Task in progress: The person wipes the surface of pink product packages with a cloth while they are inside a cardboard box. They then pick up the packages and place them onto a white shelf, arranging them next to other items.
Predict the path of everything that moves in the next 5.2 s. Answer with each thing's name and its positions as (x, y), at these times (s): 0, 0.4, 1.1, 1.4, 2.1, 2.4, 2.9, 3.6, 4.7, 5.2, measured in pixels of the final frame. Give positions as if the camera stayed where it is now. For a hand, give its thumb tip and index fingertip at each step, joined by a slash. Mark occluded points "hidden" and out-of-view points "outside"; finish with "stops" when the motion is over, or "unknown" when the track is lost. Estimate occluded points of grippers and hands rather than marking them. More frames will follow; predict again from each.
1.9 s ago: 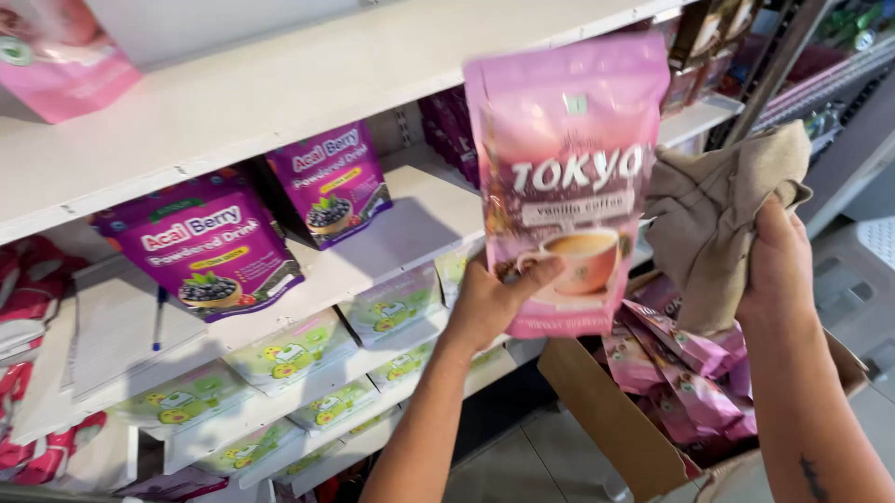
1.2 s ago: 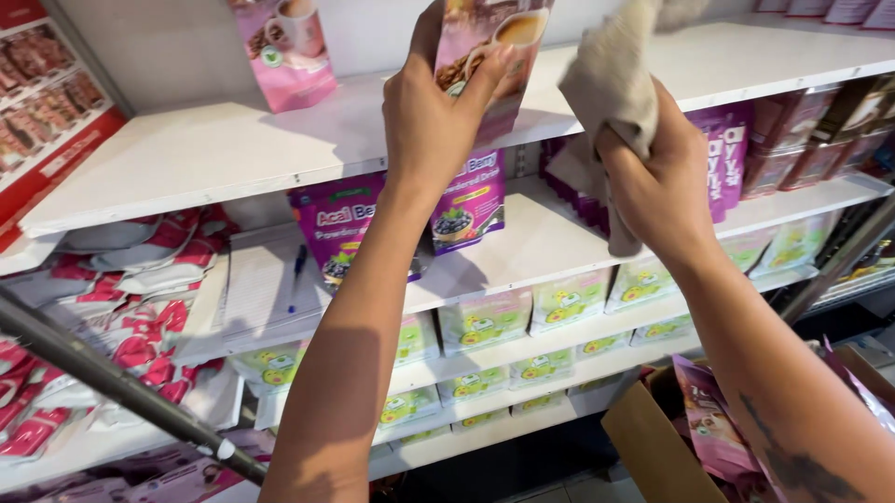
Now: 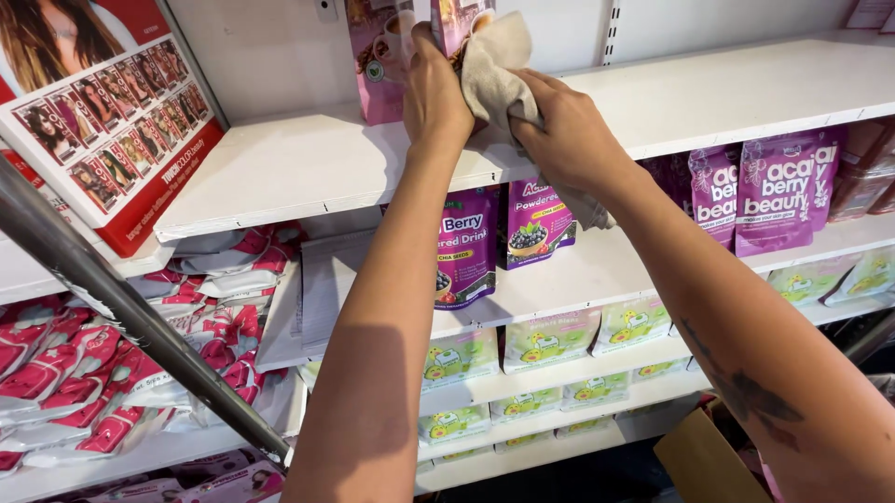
beige cloth: (501, 77) (484, 72) (440, 75) (440, 70) (477, 62) (469, 70) (458, 92) (465, 90) outside outside
pink Tokyo vanilla coffee pouch: (461, 35) (453, 43) (437, 20) (440, 15) (461, 15) (463, 15) (460, 24) (464, 32) (519, 101) hidden
pink Tokyo vanilla coffee pouch: (380, 59) (380, 59) (381, 36) (381, 31) (385, 42) (392, 47) (397, 45) (400, 42) hidden hidden
left hand: (454, 69)/(426, 36) (440, 22)/(386, 26) (372, 78)/(361, 79) (377, 86)/(365, 81) (381, 73)/(336, 53) (381, 85)/(349, 52) (380, 75)/(342, 49) (410, 63)/(351, 35) outside (890, 464)/(873, 425)
right hand: (512, 122)/(506, 67) (501, 108)/(497, 46) (434, 115)/(489, 43) (430, 117)/(490, 38) (433, 109)/(427, 34) (449, 107)/(453, 37) (460, 104)/(442, 33) (475, 111)/(498, 45) outside outside

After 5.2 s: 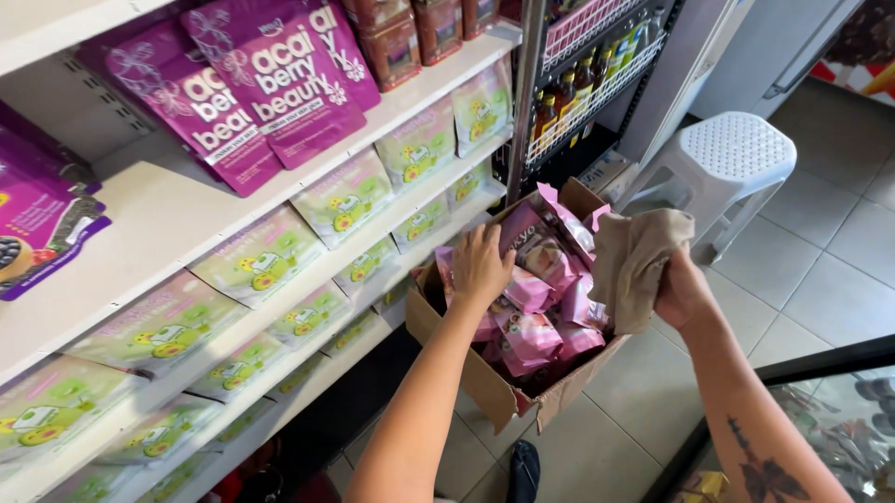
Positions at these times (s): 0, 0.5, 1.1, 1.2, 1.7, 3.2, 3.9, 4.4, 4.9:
beige cloth: (636, 263) (625, 285) (630, 296) (625, 289) (600, 193) (580, 253) (644, 242) (590, 240) (650, 317)
pink Tokyo vanilla coffee pouch: (520, 288) (531, 265) (531, 272) (531, 271) (533, 248) (583, 256) (569, 276) (577, 274) (596, 283)
left hand: (513, 253)/(496, 227) (525, 273)/(502, 270) (529, 273)/(519, 283) (528, 271)/(521, 277) (507, 252)/(522, 252) (537, 287)/(560, 270) (529, 276)/(557, 272) (543, 279)/(575, 281) (555, 274)/(587, 278)
right hand: (675, 230)/(636, 228) (632, 272)/(642, 249) (637, 288)/(647, 266) (633, 281)/(644, 259) (594, 222)/(604, 193) (565, 306)/(553, 267) (659, 220)/(644, 217) (567, 274)/(570, 239) (651, 256)/(619, 257)

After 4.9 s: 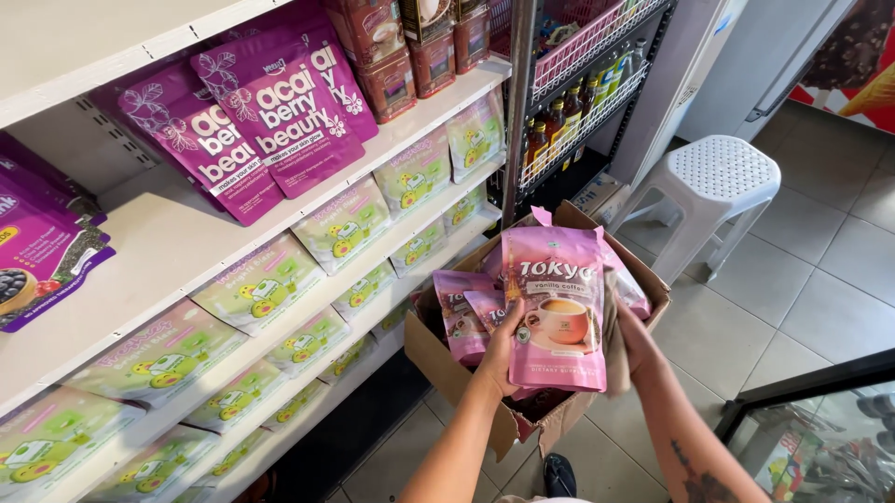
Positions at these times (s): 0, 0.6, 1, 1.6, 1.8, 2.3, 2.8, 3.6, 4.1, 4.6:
beige cloth: (614, 342) (586, 320) (560, 246) (473, 299) (470, 330) (595, 292) (511, 249) (598, 253) (525, 259) (543, 209)
pink Tokyo vanilla coffee pouch: (555, 307) (548, 292) (532, 294) (497, 281) (501, 282) (502, 283) (522, 279) (526, 276) (521, 273) (542, 291)
left hand: (518, 300)/(550, 304) (540, 288)/(526, 272) (474, 304)/(536, 293) (476, 318)/(518, 305) (465, 319)/(500, 303) (466, 308)/(503, 294) (474, 288)/(512, 282) (474, 286)/(518, 283) (479, 292)/(515, 286) (499, 298)/(540, 296)
right hand: (611, 284)/(583, 286) (602, 282)/(568, 289) (565, 231)/(550, 237) (458, 341)/(466, 298) (476, 377)/(469, 327) (591, 319)/(591, 268) (508, 262)/(509, 218) (597, 237)/(601, 231) (526, 291)/(528, 256) (544, 224)/(552, 203)

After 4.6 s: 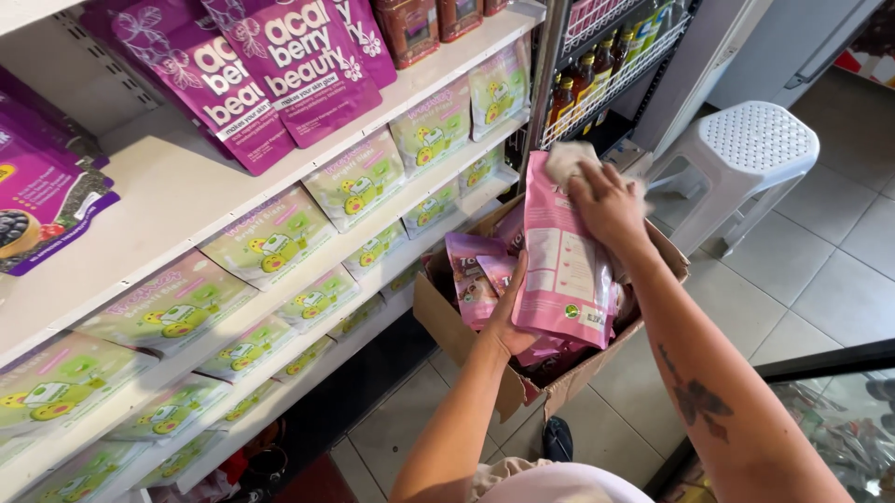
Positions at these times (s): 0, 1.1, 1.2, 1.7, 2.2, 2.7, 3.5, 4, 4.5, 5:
beige cloth: (573, 165) (603, 319) (599, 326) (642, 240) (559, 215) (623, 233) (560, 263) (580, 297) (589, 223) (578, 193)
pink Tokyo vanilla coffee pouch: (566, 251) (577, 223) (572, 223) (529, 249) (564, 262) (553, 264) (557, 243) (537, 248) (544, 250) (566, 263)
left hand: (521, 256)/(563, 257) (534, 217)/(519, 192) (508, 210)/(498, 196) (487, 241)/(520, 245) (525, 244)/(559, 252) (505, 245)/(537, 249) (516, 237)/(554, 249) (497, 235)/(533, 242) (503, 236)/(533, 241) (520, 242)/(554, 247)
right hand: (574, 181)/(582, 159) (604, 255)/(584, 251) (607, 258)/(584, 255) (631, 230)/(630, 219) (530, 249)/(533, 216) (615, 205)/(619, 207) (514, 308)/(521, 265) (612, 334)/(586, 309) (592, 258)/(597, 215) (557, 207)/(559, 184)

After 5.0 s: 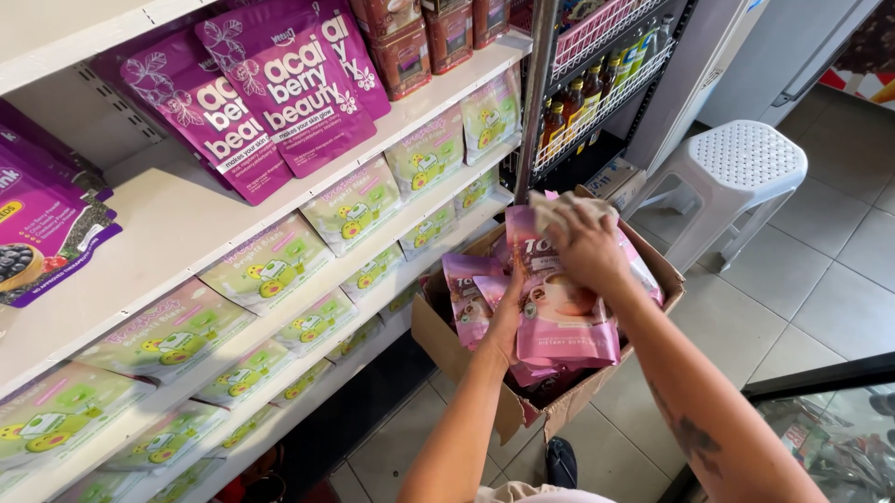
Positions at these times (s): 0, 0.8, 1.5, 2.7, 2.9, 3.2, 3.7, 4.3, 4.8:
beige cloth: (571, 217) (617, 385) (495, 323) (553, 222) (590, 252) (549, 244) (523, 301) (638, 316) (642, 368)
pink Tokyo vanilla coffee pouch: (562, 286) (576, 292) (507, 276) (538, 287) (529, 286) (542, 285) (528, 270) (580, 269) (605, 300)
left hand: (516, 266)/(549, 270) (561, 286)/(525, 260) (479, 295)/(528, 288) (484, 292)/(536, 286) (472, 288)/(528, 285) (487, 288)/(540, 290) (501, 291)/(536, 291) (562, 258)/(573, 265) (573, 278)/(539, 249)
right hand: (551, 231)/(552, 208) (632, 296)/(595, 290) (495, 384)/(486, 338) (538, 239)/(542, 221) (589, 229)/(594, 224) (553, 256)/(553, 230) (508, 354)/(505, 313) (678, 283)/(638, 275) (668, 295)/(615, 278)

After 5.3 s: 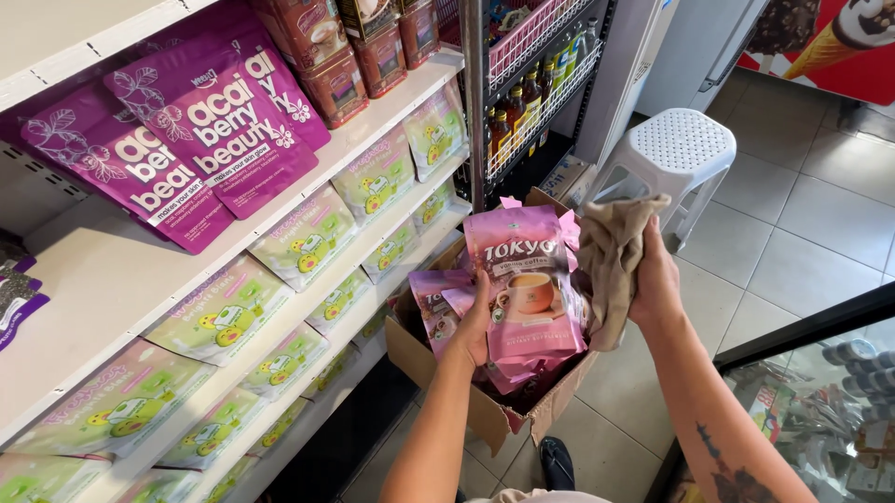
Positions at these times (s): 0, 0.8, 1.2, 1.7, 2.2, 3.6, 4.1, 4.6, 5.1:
beige cloth: (613, 263) (498, 286) (569, 306) (510, 278) (559, 231) (527, 207) (482, 245) (459, 316) (428, 222)
pink Tokyo vanilla coffee pouch: (524, 284) (512, 274) (492, 271) (521, 267) (534, 286) (500, 275) (496, 275) (487, 253) (491, 273)
left hand: (485, 272)/(516, 278) (484, 288)/(502, 288) (447, 265)/(490, 269) (485, 280)/(513, 283) (493, 277)/(503, 280) (459, 301)/(499, 296) (462, 293)/(501, 280) (462, 303)/(494, 280) (448, 289)/(478, 263)
right hand: (655, 215)/(611, 207) (496, 331)/(496, 292) (576, 347)/(570, 308) (507, 316)/(505, 271) (542, 215)/(540, 202) (520, 199)/(532, 173) (465, 279)/(460, 247) (463, 367)/(448, 335) (438, 261)/(426, 221)

